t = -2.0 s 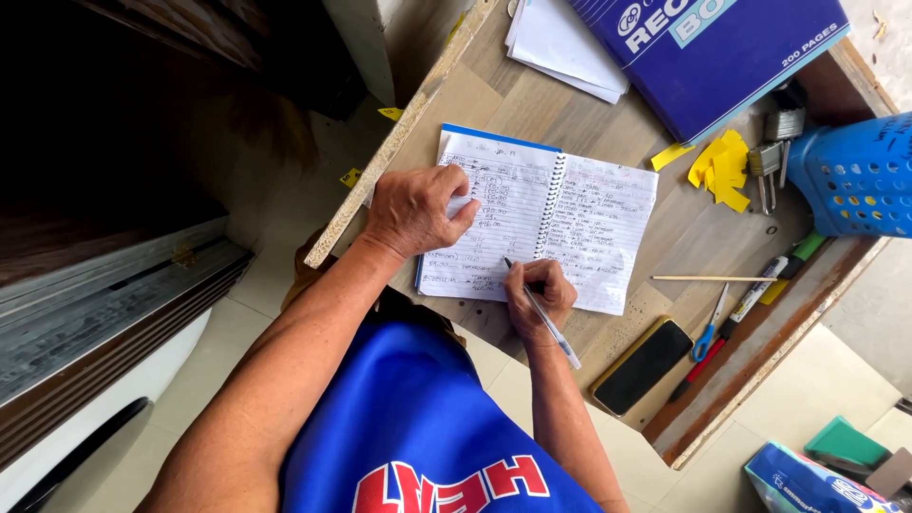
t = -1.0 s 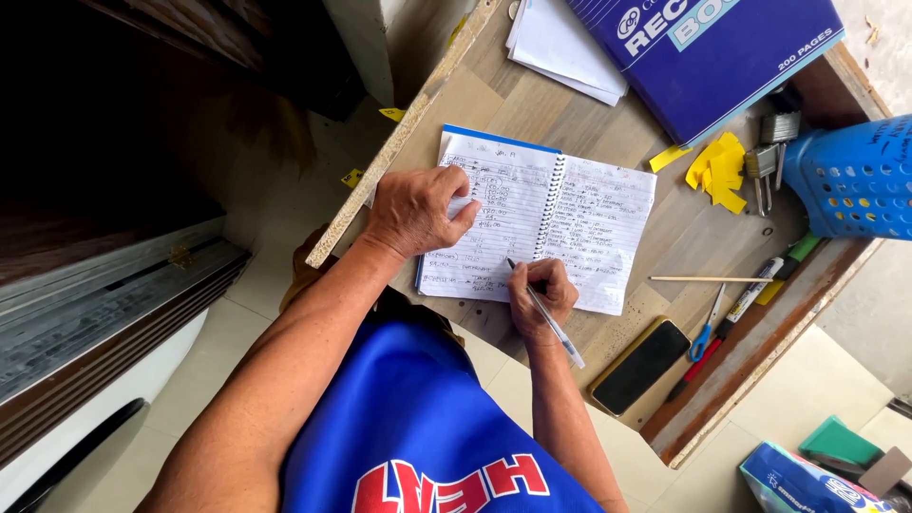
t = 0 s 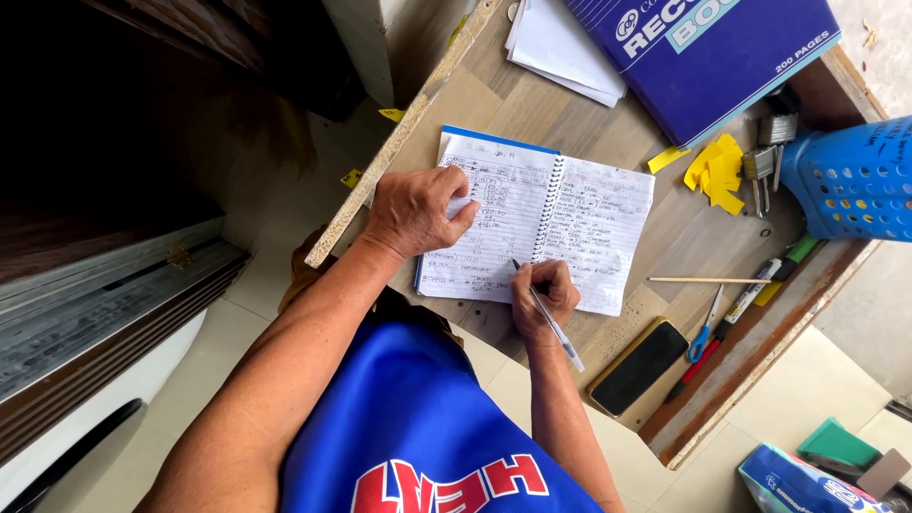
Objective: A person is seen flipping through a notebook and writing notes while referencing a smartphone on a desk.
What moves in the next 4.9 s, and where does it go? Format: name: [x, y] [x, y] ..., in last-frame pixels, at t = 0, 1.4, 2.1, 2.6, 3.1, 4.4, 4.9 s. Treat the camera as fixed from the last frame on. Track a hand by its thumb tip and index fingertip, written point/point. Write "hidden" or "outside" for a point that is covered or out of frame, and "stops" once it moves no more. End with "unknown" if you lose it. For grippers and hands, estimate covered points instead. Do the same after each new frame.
spiral notebook: [539, 222] [536, 228] [544, 230] [499, 239] [491, 227] [492, 251] [486, 255]
clear ballpoint pen: [549, 315] [591, 323] [618, 368] [503, 374] [545, 325] [532, 341] [553, 369]
left hand: [477, 207]/[457, 195] [474, 207]/[457, 199] [475, 208]/[457, 198] [499, 211]/[480, 220] [456, 207]/[441, 212] [460, 232]/[444, 232] [472, 198]/[456, 184]
right hand: [529, 264]/[535, 285] [581, 287]/[627, 290] [638, 308]/[654, 331] [522, 297]/[535, 314] [556, 265]/[555, 264] [527, 291]/[548, 291] [570, 308]/[548, 285]

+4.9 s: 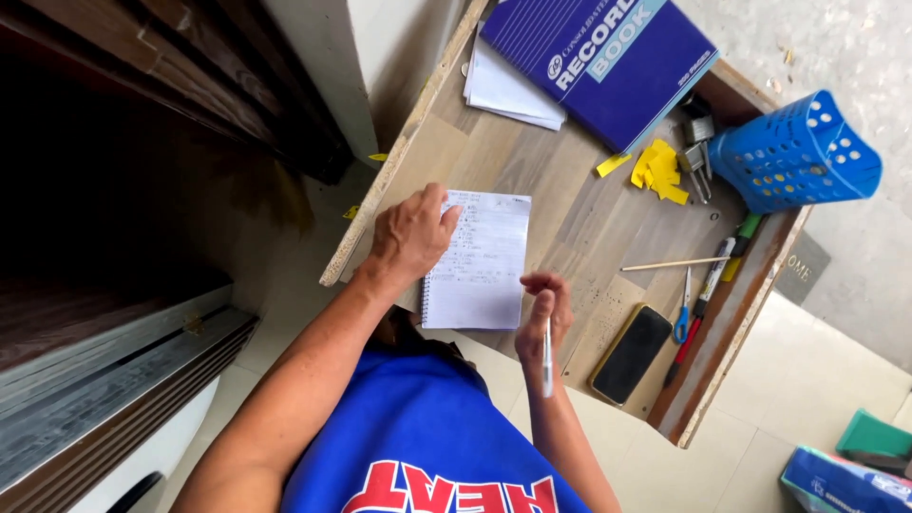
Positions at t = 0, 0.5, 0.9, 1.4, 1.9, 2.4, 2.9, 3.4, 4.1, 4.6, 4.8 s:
clear ballpoint pen: [547, 349] [523, 277] [522, 273] [533, 269] [539, 277] [521, 265] [517, 262] [514, 261] [515, 262] [518, 263] [536, 259]
right hand: [551, 291]/[532, 279] [497, 232]/[510, 237] [496, 227]/[504, 243] [505, 220]/[514, 240] [513, 231]/[522, 250] [491, 221]/[501, 240] [489, 221]/[499, 239] [487, 219]/[497, 238] [490, 221]/[499, 239] [494, 221]/[501, 239] [508, 218]/[515, 237]

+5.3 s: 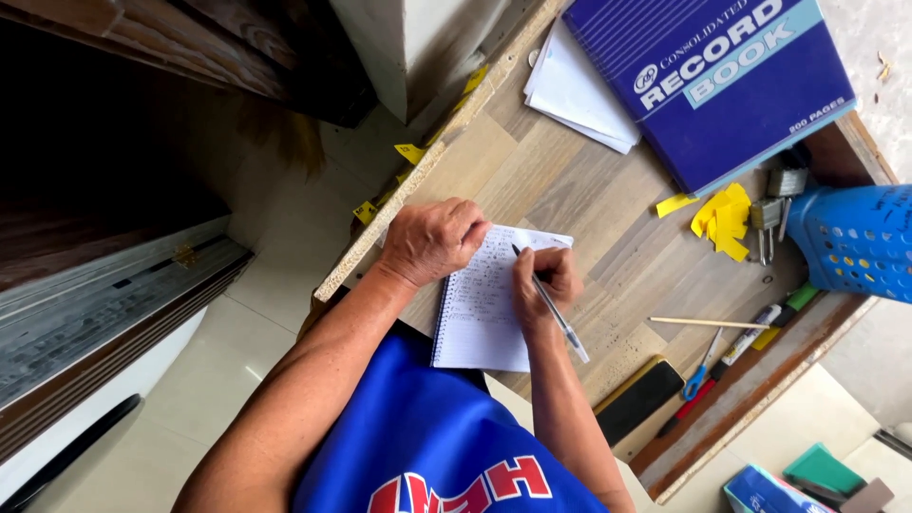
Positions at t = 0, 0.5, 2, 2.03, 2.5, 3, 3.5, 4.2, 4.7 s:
clear ballpoint pen: [550, 304] [543, 300] [545, 298] [545, 298] [545, 299] [545, 298] [593, 298] [565, 321] [591, 328]
left hand: [484, 221]/[471, 226] [483, 219]/[470, 228] [483, 218]/[469, 226] [483, 218]/[469, 227] [484, 219]/[470, 226] [484, 219]/[470, 225] [483, 220]/[469, 227] [483, 224]/[469, 230] [556, 226]/[549, 228]
right hand: [529, 245]/[536, 271] [523, 244]/[529, 267] [526, 245]/[531, 266] [525, 244]/[531, 265] [524, 245]/[531, 266] [529, 245]/[534, 267] [570, 242]/[575, 266] [551, 272]/[565, 253] [584, 268]/[578, 253]

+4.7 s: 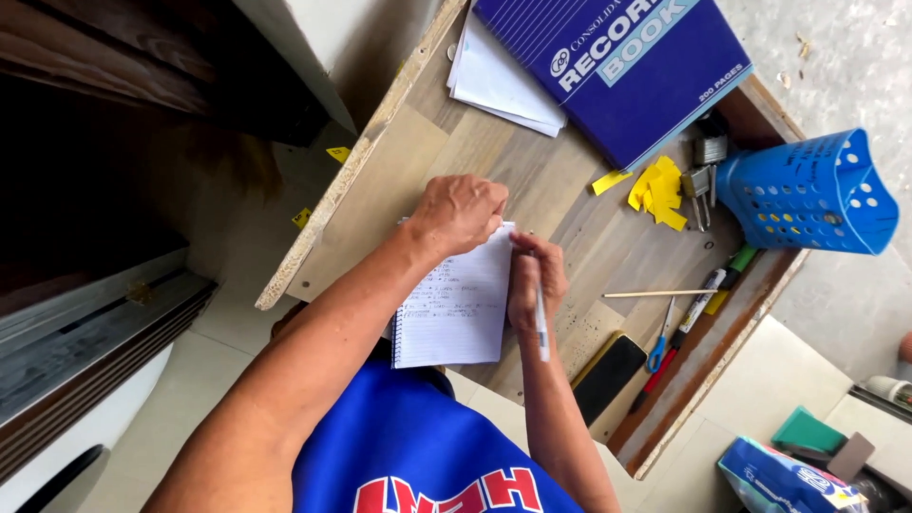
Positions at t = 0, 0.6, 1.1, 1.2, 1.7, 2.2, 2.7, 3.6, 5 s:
clear ballpoint pen: [540, 309] [544, 284] [541, 281] [541, 282] [547, 282] [564, 281] [511, 303] [513, 297] [510, 295]
left hand: [496, 214]/[489, 217] [494, 208]/[486, 220] [494, 210]/[485, 223] [494, 208]/[485, 221] [494, 207]/[484, 221] [496, 202]/[488, 217] [464, 240]/[458, 236] [500, 301]/[486, 236] [498, 299]/[487, 231]
right hand: [525, 252]/[520, 238] [523, 232]/[526, 250] [522, 230]/[525, 248] [523, 231]/[526, 250] [528, 231]/[529, 249] [546, 230]/[546, 244] [497, 260]/[502, 251] stops

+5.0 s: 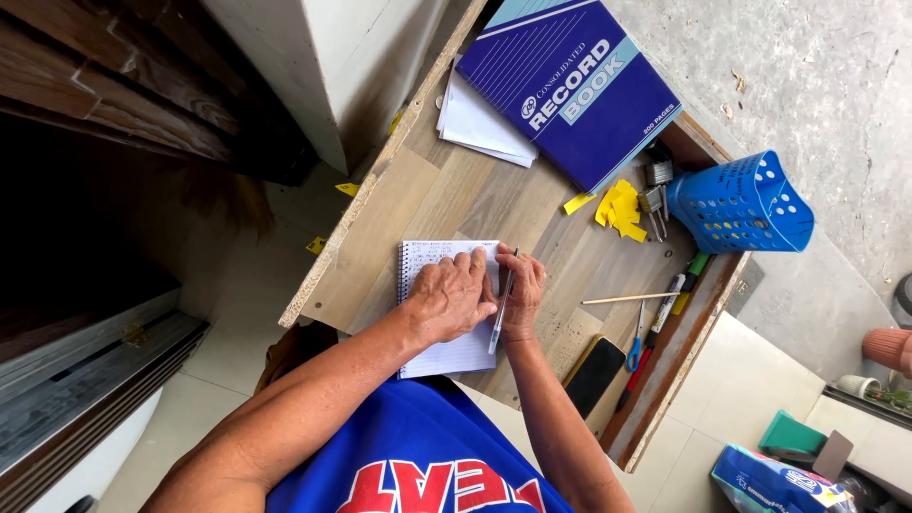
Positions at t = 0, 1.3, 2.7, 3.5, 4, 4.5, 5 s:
clear ballpoint pen: [502, 304] [504, 302] [532, 292] [537, 290] [548, 293] [505, 303] [505, 303]
left hand: [493, 306]/[478, 248] [500, 298]/[491, 250] [492, 236]/[484, 240] [492, 230]/[485, 236] [408, 296]/[386, 309] [412, 302]/[390, 308] [419, 265]/[397, 274]
right hand: [486, 271]/[497, 260] [485, 272]/[501, 256] [511, 249]/[515, 264] [517, 249]/[519, 263] [526, 277]/[517, 290] [510, 319]/[525, 304] [471, 293]/[501, 249]

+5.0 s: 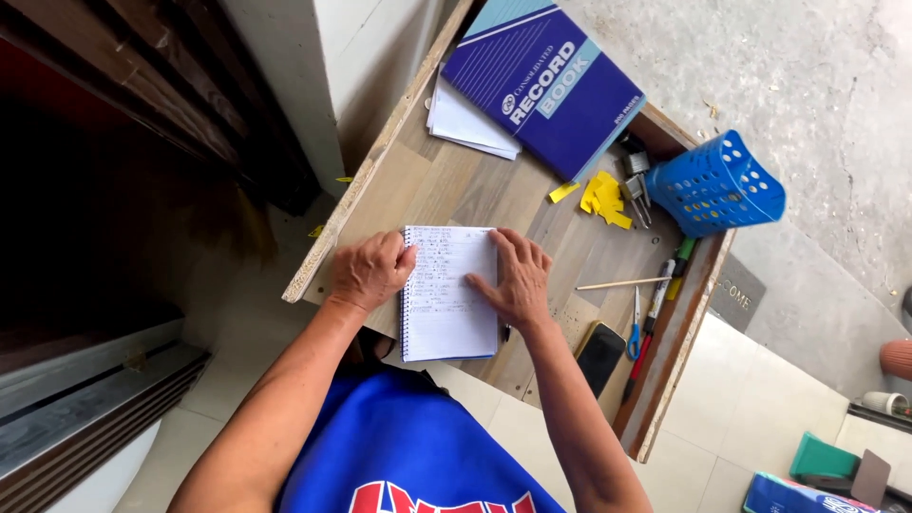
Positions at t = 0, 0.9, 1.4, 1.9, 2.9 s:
spiral notebook: [450, 294] [449, 289] [449, 289] [449, 289] [431, 280]
left hand: [413, 250]/[393, 258] [413, 247]/[392, 258] [413, 247]/[393, 257] [412, 248]/[392, 259] [412, 360]/[422, 324]
right hand: [465, 277]/[491, 234] [465, 274]/[482, 235] [467, 270]/[484, 233] [467, 272]/[485, 234] [485, 298]/[495, 288]

